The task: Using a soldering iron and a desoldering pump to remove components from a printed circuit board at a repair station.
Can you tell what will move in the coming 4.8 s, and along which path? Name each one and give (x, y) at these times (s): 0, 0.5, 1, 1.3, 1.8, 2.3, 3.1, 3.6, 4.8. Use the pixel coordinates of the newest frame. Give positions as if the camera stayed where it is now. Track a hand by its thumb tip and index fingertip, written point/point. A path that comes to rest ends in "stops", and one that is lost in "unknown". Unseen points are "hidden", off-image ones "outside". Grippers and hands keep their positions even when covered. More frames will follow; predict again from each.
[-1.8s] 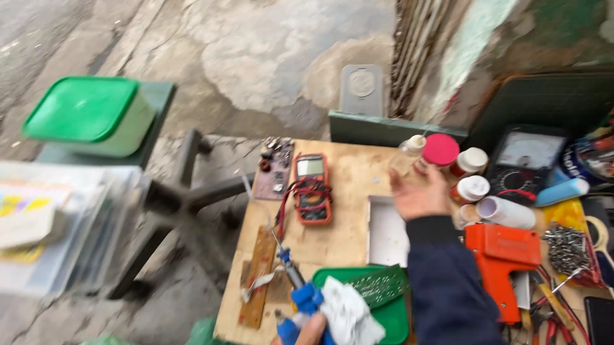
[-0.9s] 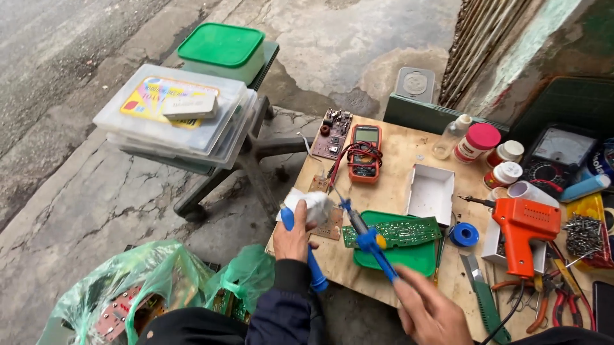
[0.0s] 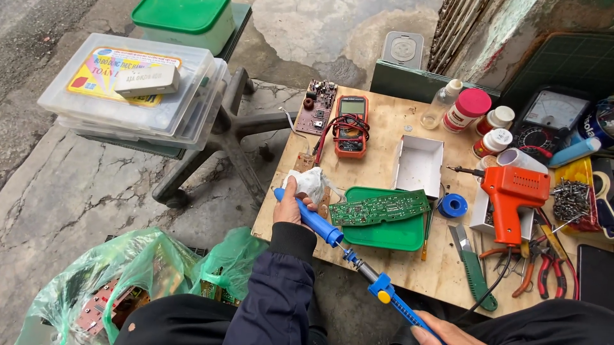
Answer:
blue desoldering pump barrel: (311, 218) (313, 223) (314, 223) (315, 224) (321, 226) (319, 226) (326, 234) (318, 226) (318, 217)
blue and yellow desoldering pump plunger: (389, 295) (382, 284) (384, 285) (383, 283) (373, 280) (369, 279) (367, 279) (359, 271) (371, 261)
crumpled white tissue: (307, 185) (305, 184) (309, 186) (306, 185) (312, 183) (313, 187) (323, 187) (311, 179) (333, 174)
left hand: (293, 176)/(296, 189) (295, 178)/(296, 186) (299, 178)/(299, 193) (296, 180)/(296, 189) (303, 180)/(305, 188) (297, 181)/(303, 191) (299, 189)/(316, 200) (288, 179)/(307, 178) (315, 189)/(301, 172)
right hand: (406, 323)/(401, 325) (411, 313)/(410, 289) (412, 315)/(411, 291) (409, 311)/(409, 291) (397, 314)/(394, 299) (394, 316)/(392, 300) (393, 283)/(381, 272) (395, 289)/(381, 271) (361, 271)/(371, 235)

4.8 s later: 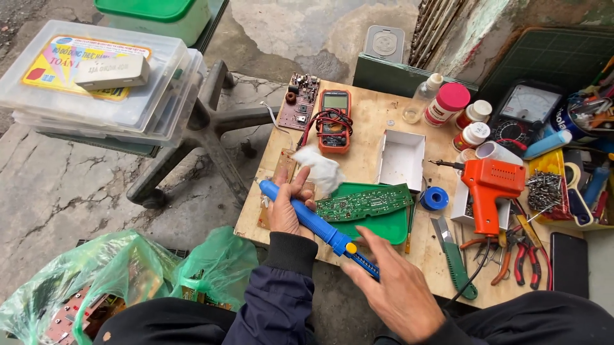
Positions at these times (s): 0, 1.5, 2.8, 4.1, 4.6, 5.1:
blue desoldering pump barrel: (303, 214) (300, 218) (332, 245) (331, 214) (308, 213) (323, 235)
blue and yellow desoldering pump plunger: (357, 257) (345, 255) (370, 277) (373, 290) (367, 276) (370, 276)
crumpled white tissue: (319, 170) (336, 175) stops
left hand: (300, 185)/(285, 168) (287, 176)/(294, 168) (291, 201)/(302, 210) (299, 165)/(318, 169) (269, 165)/(284, 172) (290, 184)/(302, 193)
right hand: (347, 267)/(357, 230) (342, 258)/(330, 254) (368, 242)/(341, 263) (361, 249)/(337, 257) (403, 253)/(357, 254) (378, 231)/(341, 234)

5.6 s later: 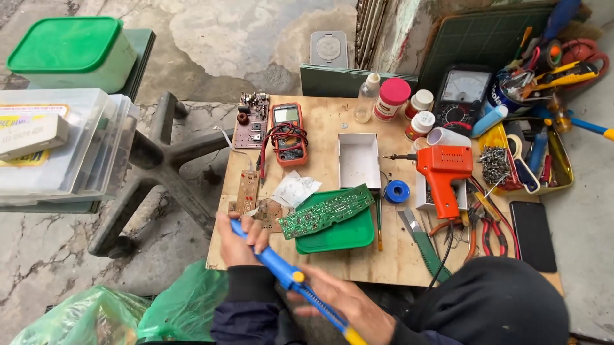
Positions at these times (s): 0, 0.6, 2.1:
blue desoldering pump barrel: (266, 256) (280, 252) (258, 227)
blue and yellow desoldering pump plunger: (320, 305) (327, 315) (324, 259)
left hand: (223, 208)/(239, 216) (238, 203)/(257, 209) (224, 195)/(232, 200)
right hand: (315, 273)/(292, 266) (308, 286)/(293, 286) (338, 248)/(300, 228)

